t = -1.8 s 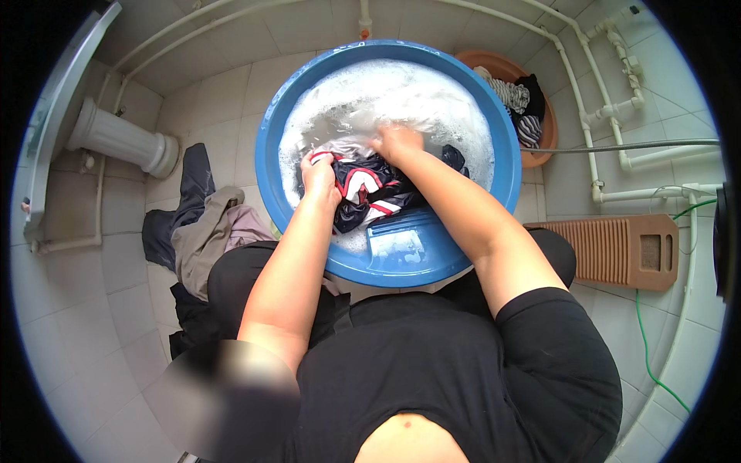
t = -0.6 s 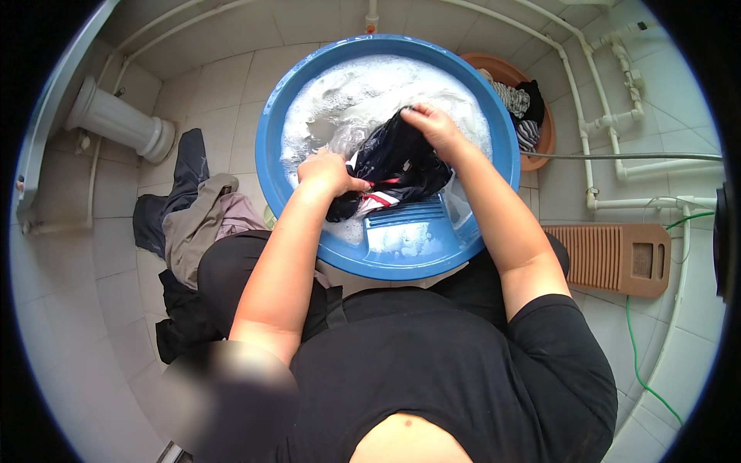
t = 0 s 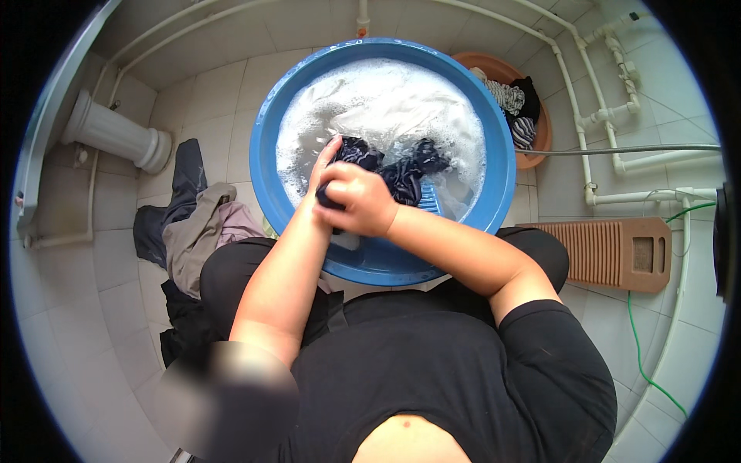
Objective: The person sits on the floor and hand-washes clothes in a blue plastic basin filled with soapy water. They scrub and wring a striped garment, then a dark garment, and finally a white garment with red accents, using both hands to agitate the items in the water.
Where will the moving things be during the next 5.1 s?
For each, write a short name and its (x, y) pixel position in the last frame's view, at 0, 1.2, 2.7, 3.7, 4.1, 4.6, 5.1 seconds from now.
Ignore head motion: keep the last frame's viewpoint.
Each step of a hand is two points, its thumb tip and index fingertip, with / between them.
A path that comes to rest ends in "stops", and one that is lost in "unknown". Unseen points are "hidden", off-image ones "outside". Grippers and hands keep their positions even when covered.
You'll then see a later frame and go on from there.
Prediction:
navy jersey with red and white trim: (380, 170) (368, 174) (362, 173) (352, 182) (362, 175) (353, 170) (343, 182)
left hand: (338, 147)/(358, 147) (328, 127)/(342, 130) (320, 142)/(328, 138) (339, 147)/(361, 154) (328, 139)/(346, 139) (337, 151)/(354, 145) (343, 152)/(360, 156)
right hand: (322, 210)/(338, 200) (380, 136)/(380, 137) (388, 155)/(400, 144) (346, 171)/(353, 165) (382, 160)/(397, 145) (318, 214)/(318, 207) (343, 175)/(351, 175)

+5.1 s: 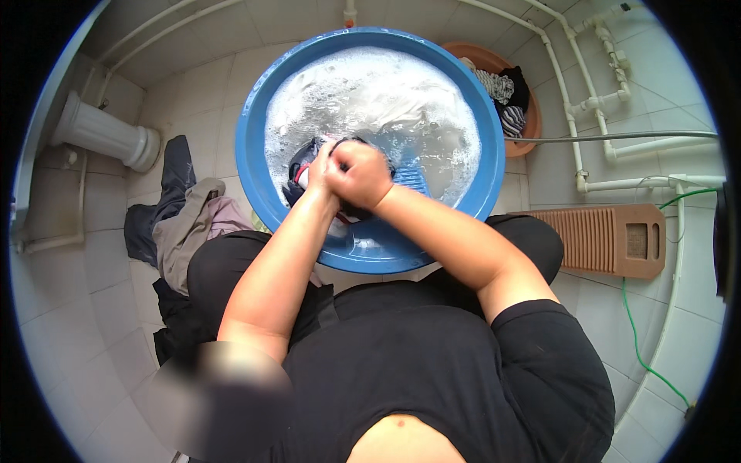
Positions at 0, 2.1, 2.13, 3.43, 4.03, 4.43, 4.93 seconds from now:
navy jersey with red and white trim: (330, 171) (331, 153) (335, 150) (378, 151) (324, 176) (358, 180) (334, 160)
left hand: (329, 141)/(347, 145) (320, 131)/(337, 131) (320, 133)/(337, 133) (353, 182)/(353, 146) (378, 201)/(378, 177) (362, 165)/(351, 156) (359, 156)/(350, 153)
right hand: (329, 163)/(337, 164) (323, 170)/(339, 164) (317, 179)/(332, 173) (423, 114)/(424, 105) (387, 202)/(389, 188) (376, 165)/(388, 147) (379, 152)/(391, 146)

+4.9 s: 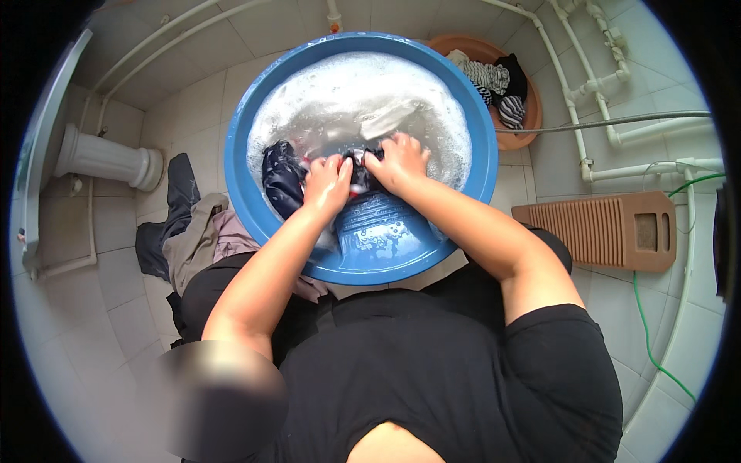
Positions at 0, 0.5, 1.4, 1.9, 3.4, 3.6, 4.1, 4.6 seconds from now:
navy jersey with red and white trim: (324, 171) (323, 176) (309, 188) (306, 189) (346, 159) (352, 148) (364, 155) (348, 157)
left hand: (348, 165)/(340, 163) (346, 164)/(337, 158) (363, 178)/(354, 174) (366, 188)/(359, 188) (293, 149)/(284, 137) (307, 189)/(311, 150) (335, 191)/(331, 164) (285, 149)/(302, 139)
right hand: (368, 160)/(382, 151) (361, 165)/(377, 153) (366, 186)/(377, 175) (371, 207)/(381, 191) (373, 179)/(371, 163) (368, 197)/(365, 174) (399, 108)/(391, 115) (375, 184)/(372, 153)

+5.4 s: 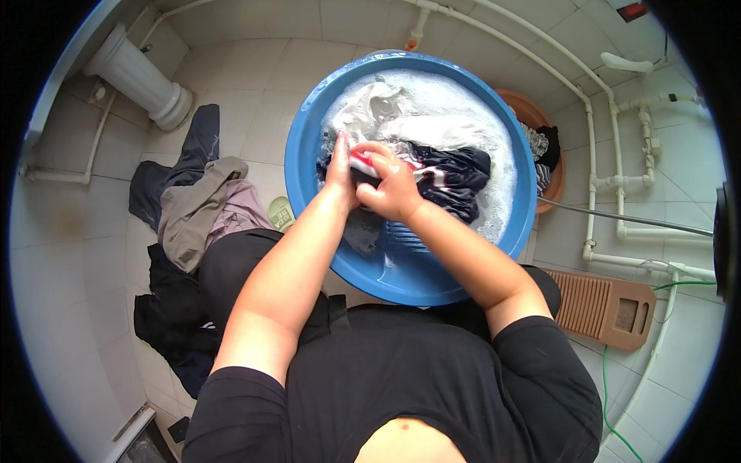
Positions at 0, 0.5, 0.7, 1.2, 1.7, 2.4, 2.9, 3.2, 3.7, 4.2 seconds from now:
navy jersey with red and white trim: (423, 176) (429, 174) (430, 174) (421, 170) (434, 178) (413, 185) (434, 183) (444, 182) (421, 182) (444, 180)
left hand: (347, 131)/(370, 142) (377, 155)/(390, 161) (366, 155)/(383, 160) (354, 140)/(345, 136) (386, 155)/(393, 159) (376, 165)/(366, 150) (385, 149)/(402, 155) (397, 167)/(406, 176) (373, 147)/(382, 145) (382, 142)/(402, 151)
right hand: (361, 186)/(360, 162) (374, 174)/(382, 177) (373, 170)/(380, 170) (384, 156)/(394, 146) (394, 161)/(398, 161) (406, 166)/(427, 163) (359, 210)/(367, 202) (394, 182)/(398, 191) (417, 155)/(432, 154) (370, 199)/(376, 190)

